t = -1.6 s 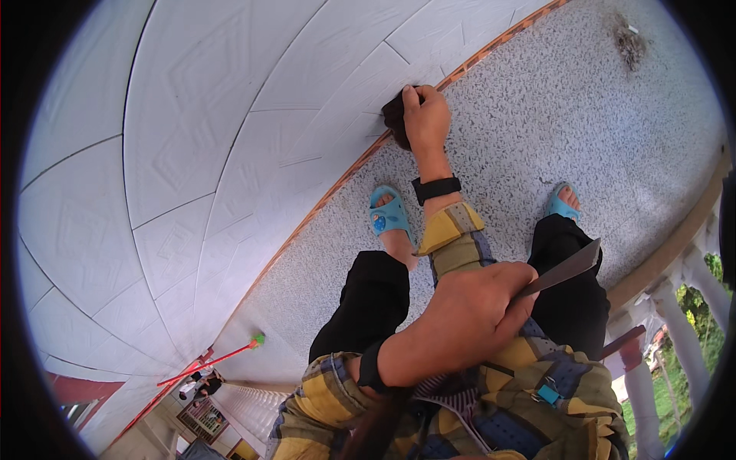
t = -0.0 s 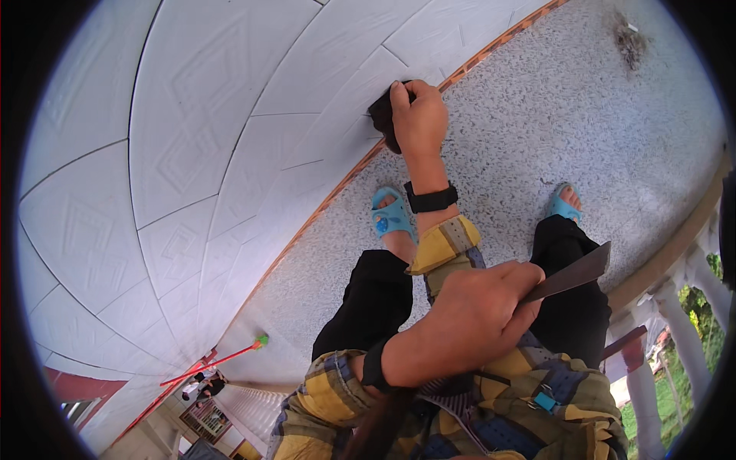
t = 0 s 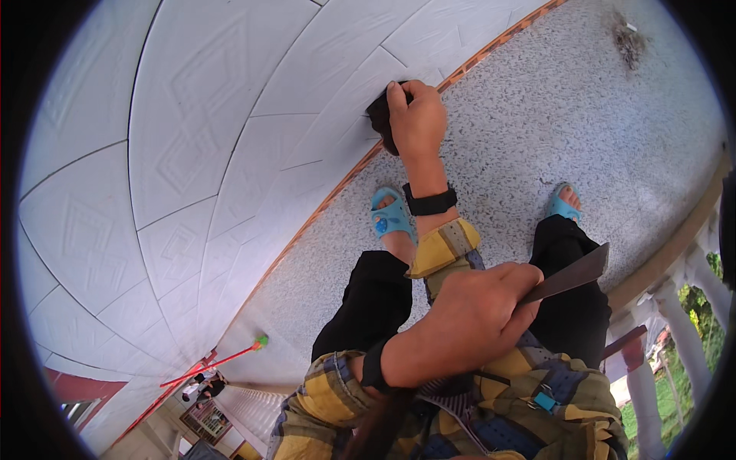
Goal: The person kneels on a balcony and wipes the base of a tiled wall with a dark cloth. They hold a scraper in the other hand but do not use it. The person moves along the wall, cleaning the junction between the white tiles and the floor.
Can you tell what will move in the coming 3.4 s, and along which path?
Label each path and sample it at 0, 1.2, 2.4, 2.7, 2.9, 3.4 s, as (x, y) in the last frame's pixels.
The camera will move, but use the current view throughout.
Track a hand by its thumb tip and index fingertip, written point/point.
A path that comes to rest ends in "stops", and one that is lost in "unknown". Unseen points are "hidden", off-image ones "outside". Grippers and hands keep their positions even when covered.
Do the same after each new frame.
dark brown cloth: (382, 115) (370, 114) (391, 105) (389, 109) (398, 114) (386, 125)
right hand: (388, 86)/(395, 94) (384, 79)/(393, 90) (400, 68)/(409, 82) (402, 77)/(408, 85) (411, 84)/(415, 93) (397, 95)/(401, 103)

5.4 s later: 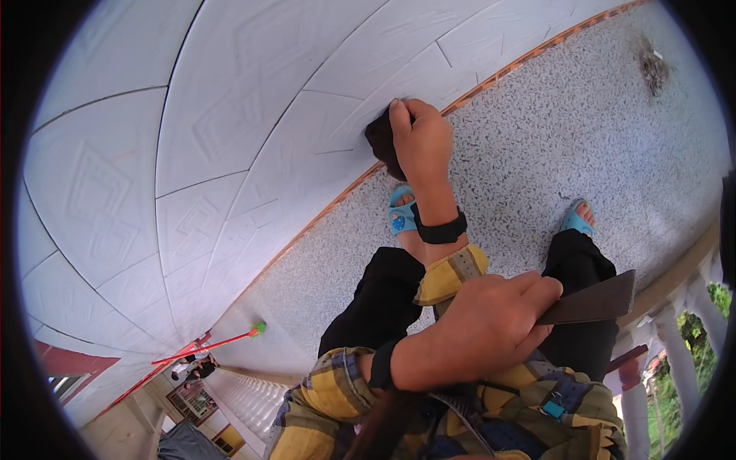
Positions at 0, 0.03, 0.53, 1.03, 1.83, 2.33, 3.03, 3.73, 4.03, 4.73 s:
dark brown cloth: (382, 139) (377, 139) (365, 144) (391, 124) (424, 102) (445, 101) (456, 94) (432, 112) (428, 120) (390, 146)
metal scraper: (584, 304) (586, 305) (586, 297) (582, 299) (585, 291) (580, 288) (585, 287) (588, 281) (580, 284) (577, 295)
left hand: (533, 326)/(555, 289) (533, 327)/(556, 290) (541, 322)/(554, 288) (536, 315)/(556, 288) (542, 311)/(557, 285) (542, 307)/(556, 281) (546, 305)/(561, 278) (547, 302)/(564, 274) (540, 303)/(555, 276) (529, 315)/(547, 282)
right hand: (389, 99)/(397, 113) (390, 98)/(397, 112) (373, 102)/(381, 115) (410, 83)/(413, 102) (445, 66)/(444, 85) (467, 67)/(466, 85) (476, 63)/(475, 79) (453, 78)/(454, 96) (445, 87)/(444, 105) (410, 115)/(409, 127)

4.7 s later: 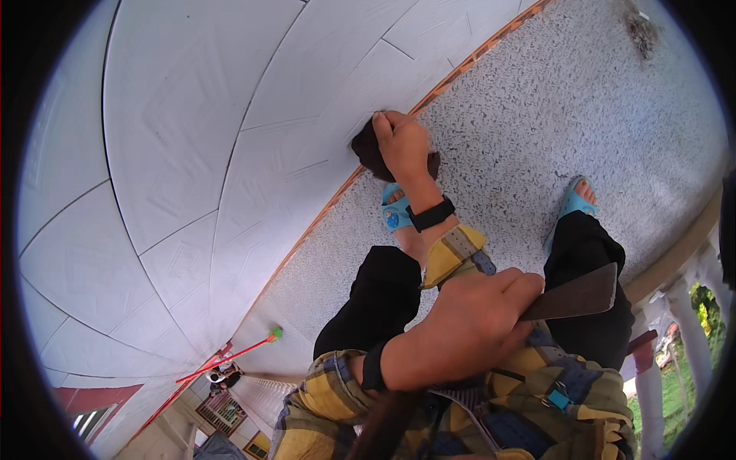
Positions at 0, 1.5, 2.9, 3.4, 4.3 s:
dark brown cloth: (369, 147) (372, 139) (364, 131) (404, 100) (414, 111)
metal scraper: (570, 298) (570, 298) (542, 315) (523, 307) (548, 268)
left hand: (519, 320)/(537, 286) (518, 322)/(538, 286) (504, 325)/(508, 293) (493, 309)/(502, 277) (514, 282)/(526, 256)
right hand: (384, 112)/(386, 125) (381, 104)/(386, 118) (396, 99)/(401, 90) (424, 79)/(434, 66) (431, 79)/(434, 83)

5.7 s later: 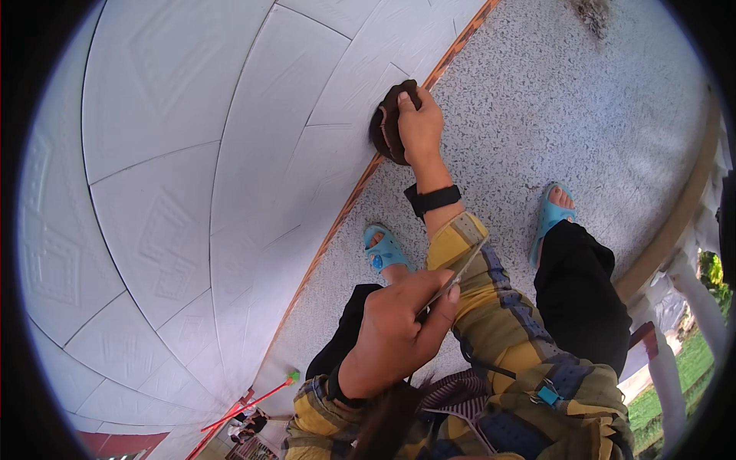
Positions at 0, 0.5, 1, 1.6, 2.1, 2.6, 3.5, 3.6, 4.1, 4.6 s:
dark brown cloth: (389, 123) (413, 117) (417, 123) (422, 125) (424, 124) (405, 129) (373, 160) (375, 158) (382, 148) (383, 144)
metal scraper: (455, 279) (457, 277) (459, 273) (460, 278) (461, 280) (469, 288) (444, 288) (447, 285) (457, 288) (458, 285)
right hand: (404, 95)/(409, 89) (423, 80)/(432, 69) (424, 79)/(424, 86) (430, 72)/(435, 82) (434, 68)/(438, 80) (413, 87)/(417, 97) (374, 132)/(389, 127) (379, 128)/(391, 125) (388, 114)/(394, 117) (389, 111)/(395, 117)

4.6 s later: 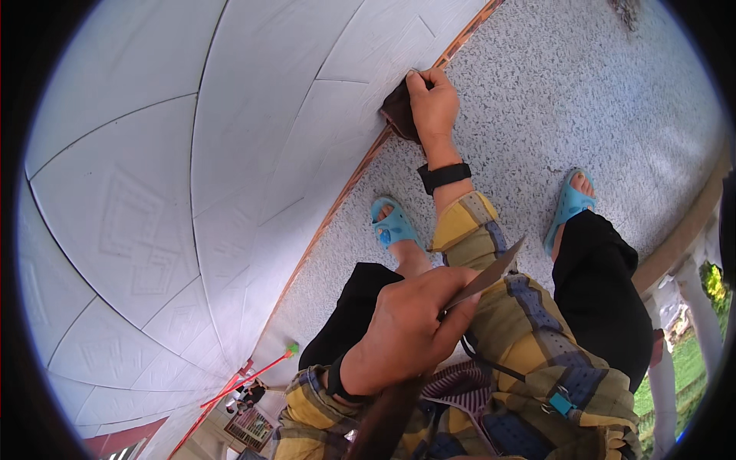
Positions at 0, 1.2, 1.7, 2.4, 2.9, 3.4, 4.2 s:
dark brown cloth: (399, 110) (382, 122) (393, 112) (394, 101) (388, 98) (401, 86) (377, 143)
metal scraper: (485, 278) (488, 289) (486, 290) (489, 287) (492, 285) (491, 292) (504, 292)
left hand: (472, 293)/(472, 278) (466, 315)/(467, 285) (469, 305)/(469, 281) (469, 310)/(472, 283) (467, 313)/(470, 284) (470, 302)/(471, 284) (478, 312)/(483, 288)
right hand: (408, 75)/(413, 81) (389, 86)/(398, 90) (403, 74)/(410, 81) (402, 64)/(411, 68) (396, 60)/(407, 63) (405, 51)/(414, 55) (380, 112)/(388, 118)

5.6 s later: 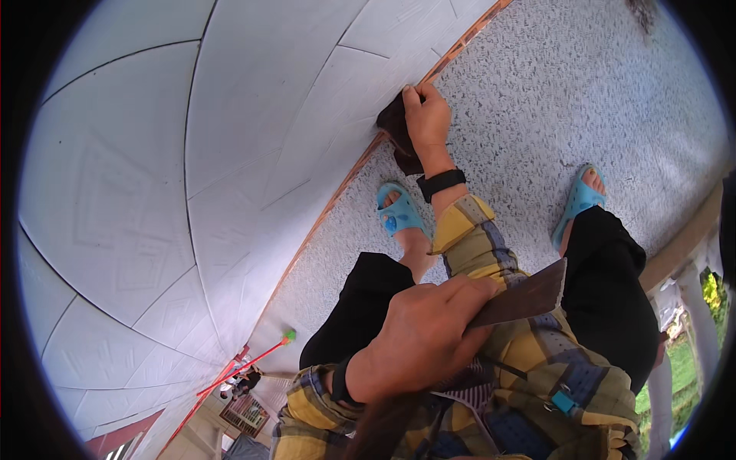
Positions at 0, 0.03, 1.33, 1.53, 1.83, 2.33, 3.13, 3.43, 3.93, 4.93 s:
dark brown cloth: (394, 125) (394, 125) (399, 129) (398, 130) (402, 128) (391, 134) (382, 138) (381, 139) (376, 143) (371, 149)
metal scraper: (521, 299) (521, 299) (520, 300) (525, 300) (525, 302) (527, 301) (524, 305) (529, 306) (527, 309) (530, 313)
left hand: (485, 316)/(493, 291) (485, 316)/(493, 291) (485, 312)/(494, 288) (484, 312)/(494, 288) (483, 314)/(492, 290) (486, 319)/(495, 291) (478, 322)/(489, 294) (480, 323)/(490, 294) (481, 328)/(493, 294) (478, 333)/(492, 295)
right hand: (403, 89)/(408, 97) (404, 88)/(409, 96) (408, 92)/(411, 100) (411, 91)/(414, 99) (413, 88)/(416, 94) (401, 99)/(404, 107) (395, 104)/(400, 111) (396, 104)/(399, 112) (385, 112)/(390, 120) (384, 118)/(388, 126)

